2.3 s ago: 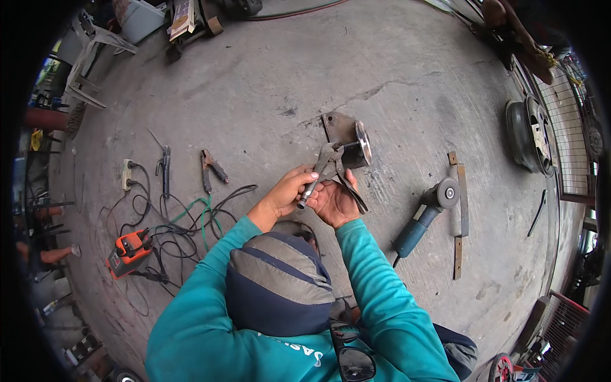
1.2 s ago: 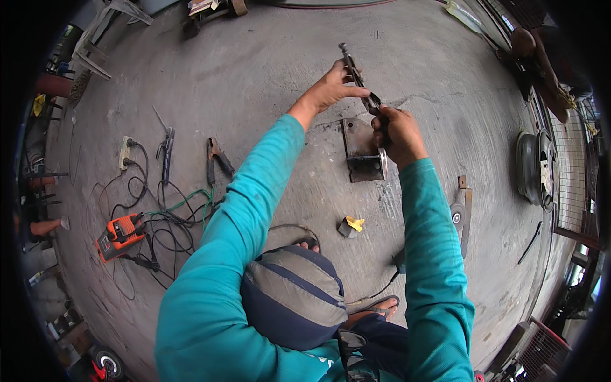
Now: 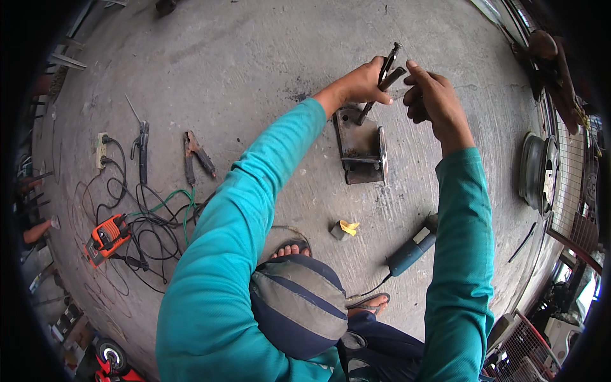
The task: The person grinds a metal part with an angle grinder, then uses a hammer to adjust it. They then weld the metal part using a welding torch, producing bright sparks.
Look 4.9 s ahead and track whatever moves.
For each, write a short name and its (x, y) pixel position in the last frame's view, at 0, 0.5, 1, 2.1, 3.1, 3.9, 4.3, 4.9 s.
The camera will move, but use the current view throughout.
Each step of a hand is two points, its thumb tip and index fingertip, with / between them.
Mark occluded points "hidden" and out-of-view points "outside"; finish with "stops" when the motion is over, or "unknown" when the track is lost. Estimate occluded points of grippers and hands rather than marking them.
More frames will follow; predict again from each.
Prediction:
metal locking pliers: (382, 84) (445, 110) (467, 217) (439, 205) (261, 50) (276, 48) (278, 53) (287, 76)
rusty welded metal bracket: (361, 148) (378, 163) (402, 202) (397, 205) (305, 101) (323, 99) (319, 100) (342, 124)
blue angle grinder: (416, 246) (416, 246) (416, 246) (416, 246) (428, 244) (439, 242) (439, 240) (468, 246)
left hand: (391, 102)/(385, 70) (436, 123)/(427, 86) (436, 172)/(437, 169) (460, 141)/(458, 132) (245, 17)/(243, 20) (261, 18)/(241, 26) (264, 25)/(257, 32) (410, 269)/(420, 238)
right hand: (410, 63)/(406, 83) (459, 71)/(442, 45) (483, 198)/(454, 118) (414, 254)/(414, 259) (406, 245)/(407, 245) (419, 239)/(412, 238) (419, 233)/(411, 229) (433, 230)/(435, 223)

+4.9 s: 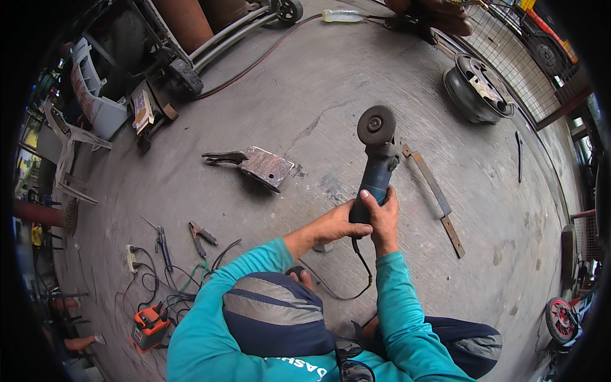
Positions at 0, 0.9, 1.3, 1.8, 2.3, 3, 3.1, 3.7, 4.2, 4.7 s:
metal locking pliers: (225, 158) (225, 158) (231, 158) (225, 155) (236, 175) (256, 181) (253, 183) (255, 179) (261, 181) (264, 180)
rusty welded metal bracket: (267, 168) (267, 168) (275, 170) (268, 183) (272, 204) (282, 199) (279, 201) (272, 200) (280, 202) (282, 200)
blue angle grinder: (377, 172) (341, 201) (341, 188) (344, 187) (347, 199) (321, 214) (315, 215) (288, 213) (300, 202) (307, 212)
left hand: (370, 230)/(372, 207) (315, 194)/(314, 195) (220, 147)/(218, 160) (215, 140)/(213, 141) (223, 139)/(237, 129) (246, 147)/(262, 143) (241, 150)/(258, 145) (264, 146)/(268, 136) (262, 141)/(270, 135) (262, 140)/(268, 132)
right hand: (368, 190)/(373, 187) (387, 192)/(376, 190) (400, 199)/(389, 191) (396, 203)/(391, 194) (372, 209)/(373, 201) (328, 235)/(342, 219) (325, 234)/(337, 218) (324, 227)/(330, 210) (332, 217)/(336, 200) (334, 223)/(335, 210)

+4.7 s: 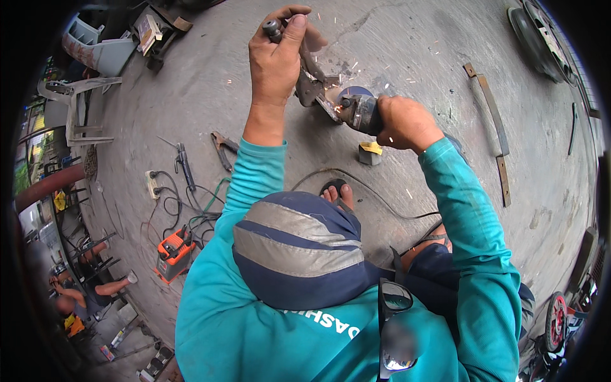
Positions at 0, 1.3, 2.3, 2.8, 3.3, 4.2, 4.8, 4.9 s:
metal locking pliers: (305, 71) (309, 72) (290, 78) (292, 73) (293, 72) stops
blue angle grinder: (372, 117) (375, 116) (385, 113) (371, 127) (363, 115) (362, 115) stops
left hand: (302, 20)/(310, 13) (301, 18)/(307, 11) (272, 22)/(285, 21) (267, 13)/(282, 20) (273, 10)/(288, 18) stops
right hand: (388, 135)/(389, 120) (379, 136)/(385, 123) (391, 133)/(398, 117) (379, 148)/(386, 133) (372, 135)/(377, 121) (369, 135)/(377, 121) (369, 130)/(376, 117) (369, 130)/(375, 117)

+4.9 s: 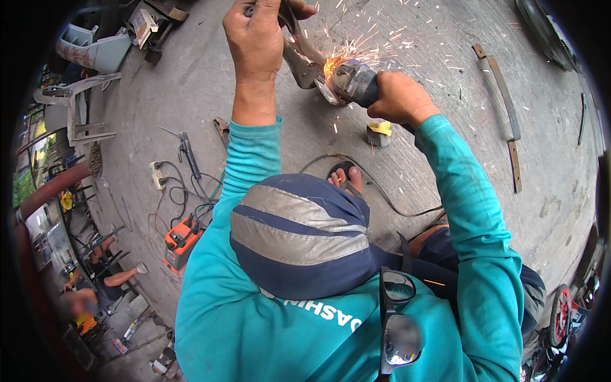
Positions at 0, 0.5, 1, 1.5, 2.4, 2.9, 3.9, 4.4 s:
metal locking pliers: (297, 50) (291, 53) (256, 78) (244, 101) (311, 51) (312, 49) (309, 50) (305, 44)
rusty welded metal bracket: (329, 85) (330, 84) (319, 88) (311, 94) (322, 83) (321, 81) (319, 82) (327, 76)
blue angle grinder: (368, 89) (381, 91) (427, 97) (412, 104) (383, 86) (382, 83) (386, 80) (403, 96)
left hand: outside outside (199, 50)/(222, 45) (179, 96)/(195, 90) outside outside outside outside
right hand: (377, 109)/(383, 96) (387, 111)/(395, 97) (420, 115)/(430, 101) (408, 122)/(418, 105) (384, 109)/(396, 93) (383, 106)/(390, 88) (395, 104)/(397, 84) (409, 118)/(411, 98)

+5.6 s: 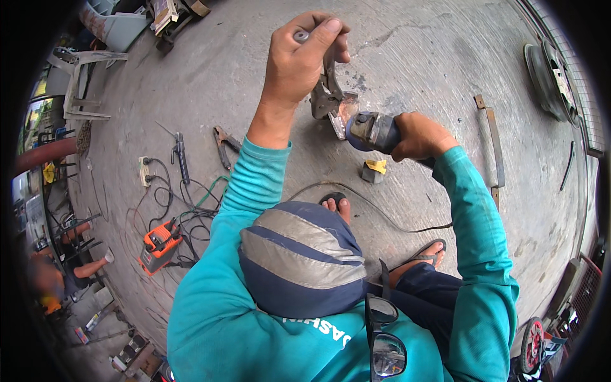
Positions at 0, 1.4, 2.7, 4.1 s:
metal locking pliers: (326, 81) (259, 118) (321, 88) (322, 89)
rusty welded metal bracket: (344, 115) (325, 127) (336, 120) (337, 121)
blue angle grinder: (389, 135) (397, 136) (379, 137) (375, 132)
left hand: (335, 25)/(348, 34) (213, 94)/(227, 89) (321, 31)/(335, 41) (328, 30)/(340, 39)
right hand: (400, 157)/(399, 137) (393, 157)/(403, 141) (381, 160)/(390, 144) (380, 152)/(389, 135)

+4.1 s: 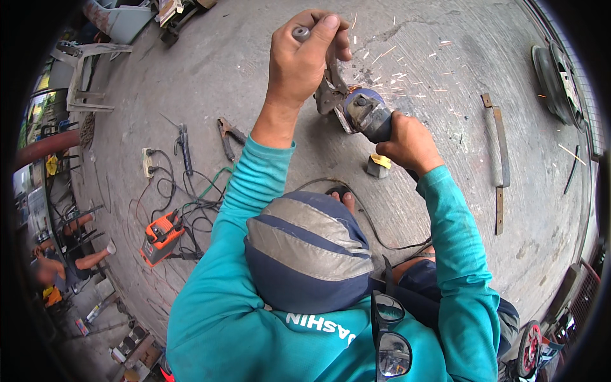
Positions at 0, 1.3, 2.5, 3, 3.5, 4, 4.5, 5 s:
metal locking pliers: (329, 80) (330, 80) (331, 73) (321, 70) (308, 46) (302, 78) (314, 130) (318, 128)
rusty welded metal bracket: (344, 113) (345, 111) (348, 106) (346, 106) (341, 93) (351, 59) (351, 76) (352, 76)
blue angle grinder: (381, 126) (388, 138) (382, 135) (400, 132) (448, 149) (448, 161) (437, 158) (440, 164)
left hand: (336, 21)/(349, 30) (331, 20)/(345, 30) (339, 17)/(349, 27) (324, 8)/(335, 18) outside (269, 78)/(283, 69) (301, 151)/(294, 147) (436, 200)/(434, 186)
right hand: (386, 147)/(395, 130) (392, 160)/(402, 143) (388, 160)/(398, 141) (393, 151)/(407, 142) (442, 141)/(440, 136) (462, 149)/(446, 139) (451, 136)/(437, 135) (451, 170)/(440, 165)

